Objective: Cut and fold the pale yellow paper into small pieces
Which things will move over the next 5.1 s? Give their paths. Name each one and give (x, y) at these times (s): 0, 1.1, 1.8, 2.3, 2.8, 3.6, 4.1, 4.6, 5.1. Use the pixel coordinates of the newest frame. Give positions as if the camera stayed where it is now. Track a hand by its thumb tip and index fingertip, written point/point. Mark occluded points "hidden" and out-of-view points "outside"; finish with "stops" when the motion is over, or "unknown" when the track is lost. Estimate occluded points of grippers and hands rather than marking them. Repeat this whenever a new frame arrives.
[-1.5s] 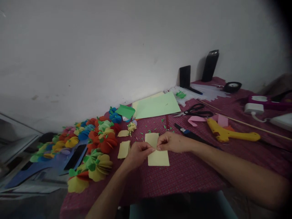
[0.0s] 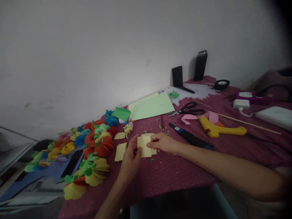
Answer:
small pale yellow folded paper: (144, 146) (143, 140) (143, 137) (146, 134) (145, 138) (145, 139) (146, 148) (138, 145) (121, 150)
left hand: (143, 147)/(138, 136) (149, 143)/(150, 145) (149, 142)/(150, 144) (151, 142)/(151, 144) (150, 142)/(151, 142) (152, 145)/(154, 148) (145, 145)/(146, 142) (137, 143)/(137, 140) (117, 148)/(116, 142)
right hand: (147, 144)/(151, 148) (149, 141)/(152, 144) (152, 131)/(153, 135) (152, 134)/(156, 137) (151, 137)/(155, 140) (151, 135)/(155, 139) (150, 143)/(155, 146) (150, 156)/(153, 159) (151, 148)/(153, 152)

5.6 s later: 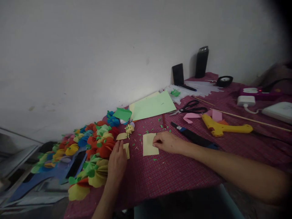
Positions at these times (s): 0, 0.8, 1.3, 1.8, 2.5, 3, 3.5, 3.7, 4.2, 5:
pale yellow paper rectangle: (151, 144) (141, 132) (139, 136) (140, 140) (135, 140) (135, 141) (133, 139) (132, 139) (133, 140) (133, 136)
left hand: (125, 150)/(124, 140) (134, 137)/(145, 145) (144, 144)/(148, 142) (147, 146)/(152, 146) (143, 144)/(147, 140) (144, 143)/(146, 139) (143, 143)/(143, 137) (143, 143)/(143, 137) (142, 143)/(143, 137) (137, 139)/(142, 138)
right hand: (155, 145)/(154, 147) (153, 141)/(152, 142) (152, 134)/(153, 127) (156, 127)/(155, 123) (153, 139)/(148, 141) (154, 141)/(149, 144) (150, 141)/(154, 148) (150, 143)/(154, 149) (151, 145)/(156, 150) (151, 142)/(155, 145)

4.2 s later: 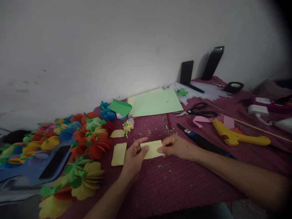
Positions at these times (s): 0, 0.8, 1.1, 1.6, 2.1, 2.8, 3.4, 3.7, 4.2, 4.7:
pale yellow paper rectangle: (152, 150) (153, 144) (153, 143) (154, 143) (152, 154) (153, 146) (154, 146) (155, 146) (155, 154) (156, 159)
left hand: (148, 147)/(147, 139) (142, 141)/(146, 139) (146, 143)/(145, 139) (149, 146)/(146, 139) (152, 148)/(153, 150) (155, 151)/(157, 156) (153, 148)/(157, 154) (155, 151)/(158, 155) (151, 148)/(154, 154) (156, 153)/(159, 155)
right hand: (160, 151)/(164, 157) (160, 146)/(163, 150) (160, 145)/(163, 149) (161, 146)/(163, 149) (159, 156)/(163, 160) (161, 148)/(166, 152) (161, 148)/(167, 152) (162, 148)/(167, 153) (162, 154)/(167, 158) (164, 157)/(167, 161)

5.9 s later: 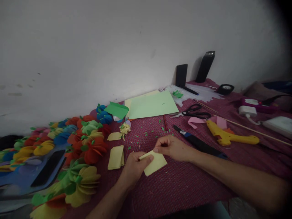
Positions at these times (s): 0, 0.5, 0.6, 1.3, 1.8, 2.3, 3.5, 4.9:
pale yellow paper rectangle: (154, 163) (155, 152) (153, 150) (149, 147) (151, 160) (154, 164) (151, 151) (162, 158)
left hand: (153, 156)/(152, 166) (151, 153)/(154, 159) (150, 152)/(152, 158) (151, 153)/(153, 156) (149, 152)/(152, 156) (152, 153)/(155, 158) (148, 149)/(153, 154) (153, 158)/(156, 164)
right hand: (155, 150)/(156, 154) (158, 140)/(159, 145) (158, 141)/(159, 146) (157, 149)/(159, 154) (155, 156)/(157, 159) (154, 150)/(155, 154) (155, 150)/(157, 156) (156, 155)/(157, 157)

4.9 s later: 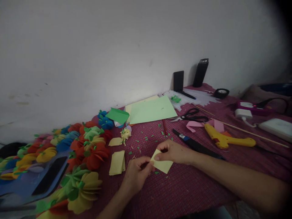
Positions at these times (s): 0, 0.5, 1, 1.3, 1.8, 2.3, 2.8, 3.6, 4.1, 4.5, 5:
pale yellow paper rectangle: (162, 162) (160, 160) (160, 159) (159, 160) (159, 159) (160, 160) (160, 161) (158, 157) stops
right hand: (156, 159)/(157, 161) (155, 153)/(157, 155) (155, 154)/(158, 156) (156, 149)/(155, 156) (158, 148)/(157, 156) (159, 149)/(157, 156) (159, 150)/(157, 156) (157, 149)/(158, 155) (157, 154)/(159, 158) stops

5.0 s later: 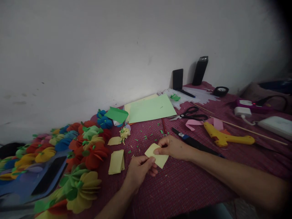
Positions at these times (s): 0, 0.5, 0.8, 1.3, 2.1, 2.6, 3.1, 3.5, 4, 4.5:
pale yellow paper rectangle: (156, 156) (148, 148) (145, 146) (145, 156) (152, 161) (146, 158) (150, 158) (153, 167) (156, 164) (155, 159)
left hand: (155, 158)/(157, 166) (148, 152)/(152, 158) (147, 152)/(150, 155) (148, 154)/(150, 152) (153, 158)/(153, 167) (147, 156)/(150, 160) (151, 156)/(153, 155) (148, 155)/(146, 169) (148, 158)/(146, 171) (144, 152)/(147, 156)
right hand: (155, 152)/(159, 156) (154, 154)/(155, 159) (152, 152)/(153, 159) (156, 161)/(163, 165) (153, 156)/(153, 158) (156, 147)/(157, 149) (153, 151)/(154, 154) (154, 156)/(154, 160) (156, 152)/(157, 156) (156, 149)/(158, 152)

